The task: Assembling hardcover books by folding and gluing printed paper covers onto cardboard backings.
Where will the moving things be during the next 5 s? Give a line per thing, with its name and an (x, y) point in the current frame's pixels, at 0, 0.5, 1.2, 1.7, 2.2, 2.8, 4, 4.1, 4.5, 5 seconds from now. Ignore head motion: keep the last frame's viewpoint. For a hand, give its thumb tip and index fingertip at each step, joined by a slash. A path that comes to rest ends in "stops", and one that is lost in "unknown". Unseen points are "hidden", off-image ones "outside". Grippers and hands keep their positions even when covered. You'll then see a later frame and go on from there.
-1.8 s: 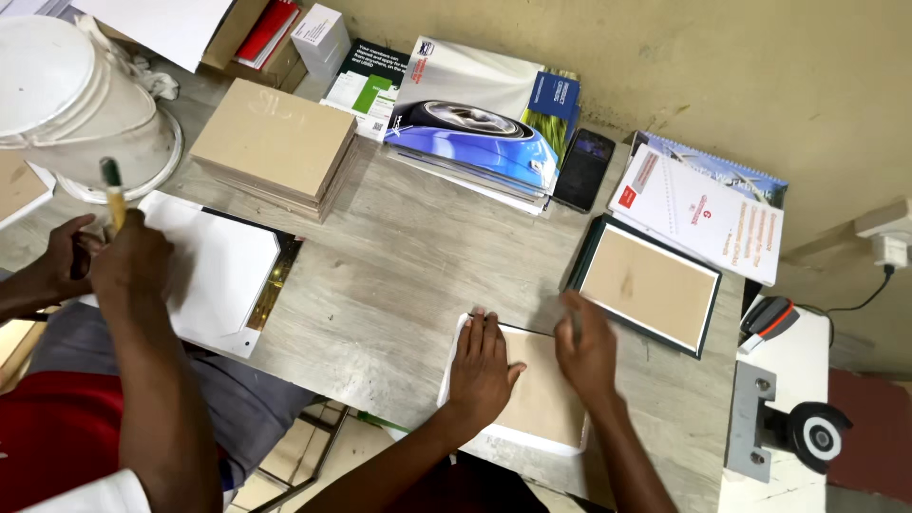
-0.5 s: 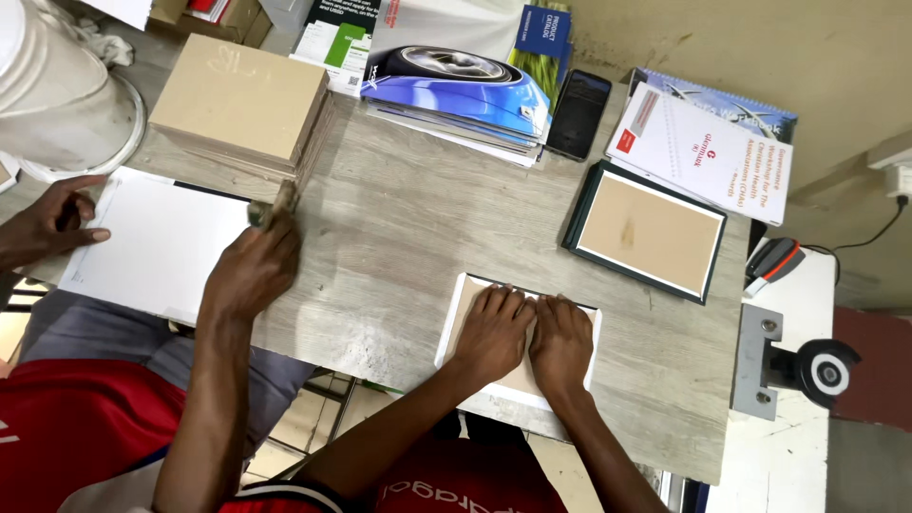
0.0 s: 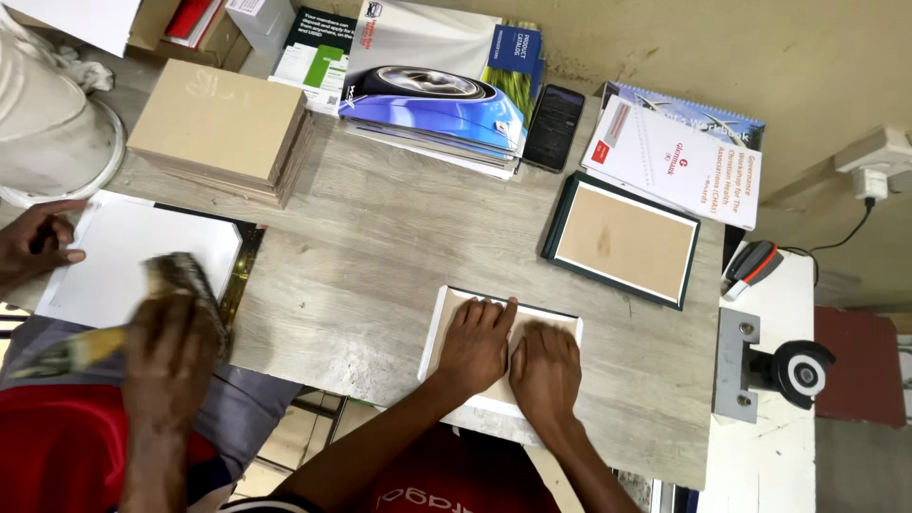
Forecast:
cardboard backing with dark green paper cover: (502, 353) (501, 356) (503, 354) (503, 353) (501, 355) (499, 354) (494, 362) (508, 345) (522, 312) (524, 385)
left hand: (501, 339)/(513, 300) (505, 337)/(511, 306) (505, 334)/(507, 305) (524, 351)/(489, 302) (520, 341)/(473, 293) (518, 340)/(486, 292) (520, 321)/(514, 305) (506, 293)/(499, 293) (477, 290)/(451, 265) (496, 343)/(511, 329)
right hand: (524, 342)/(526, 327) (543, 341)/(547, 322) (576, 335)/(585, 317) (521, 331)/(545, 308) (519, 336)/(532, 305) (528, 343)/(547, 308) (505, 394)/(543, 343) (553, 380)/(623, 339) (533, 354)/(532, 355) (543, 356)/(521, 343)

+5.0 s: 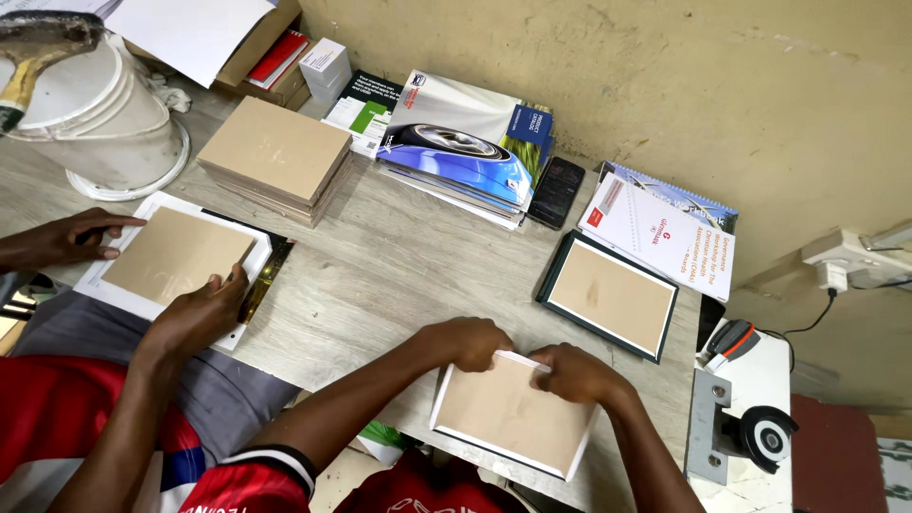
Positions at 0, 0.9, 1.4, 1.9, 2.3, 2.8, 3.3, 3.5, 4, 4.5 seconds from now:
cardboard backing with dark green paper cover: (516, 410) (498, 387) (496, 382) (497, 387) (497, 390) (497, 391) (497, 385) stops
left hand: (494, 368)/(508, 358) (488, 361)/(474, 324) (503, 373)/(520, 341) (507, 372)/(511, 367) (509, 372)/(513, 348) (511, 379)/(511, 365) (512, 374)/(522, 354) (514, 376)/(516, 355) (513, 385)/(479, 339) (512, 380)/(489, 329)
right hand: (536, 382)/(516, 370) (546, 385)/(541, 356) (535, 381)/(542, 346) (520, 377)/(521, 358) (522, 379)/(526, 357) (524, 381)/(550, 367) (526, 384)/(534, 357) (531, 384)/(534, 356) (523, 390)/(531, 356) (518, 394)/(514, 367)

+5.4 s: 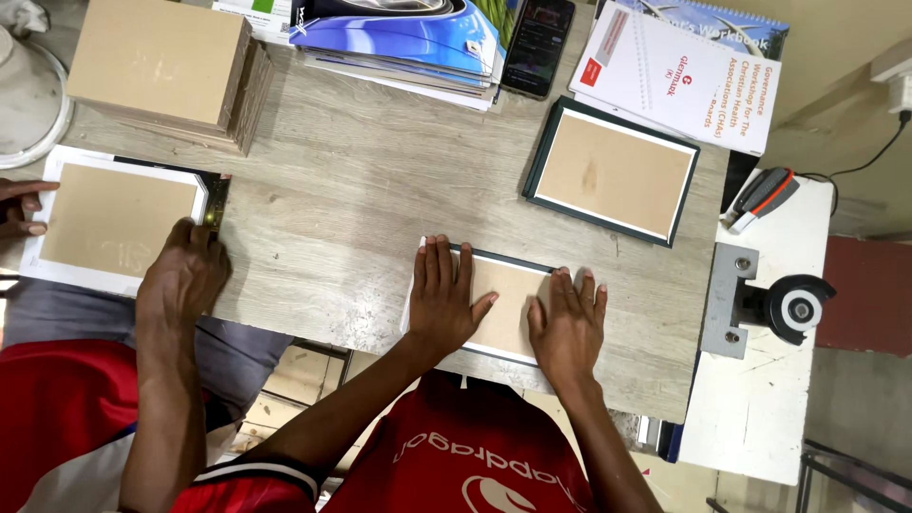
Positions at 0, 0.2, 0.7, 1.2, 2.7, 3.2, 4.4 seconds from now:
cardboard backing with dark green paper cover: (499, 306) (486, 301) (481, 311) (540, 290) (531, 279) (514, 290) (514, 356)
left hand: (500, 297)/(465, 247) (496, 293)/(464, 245) (507, 263)/(482, 247) (510, 232)/(527, 209) (457, 228)/(415, 266) (429, 229)/(394, 270) (501, 307)/(514, 286)
right hand: (532, 298)/(554, 272) (509, 349)/(527, 309) (483, 381)/(499, 334) (550, 341)/(561, 307) (569, 296)/(556, 266) (619, 237)/(608, 275) (525, 299)/(499, 287)

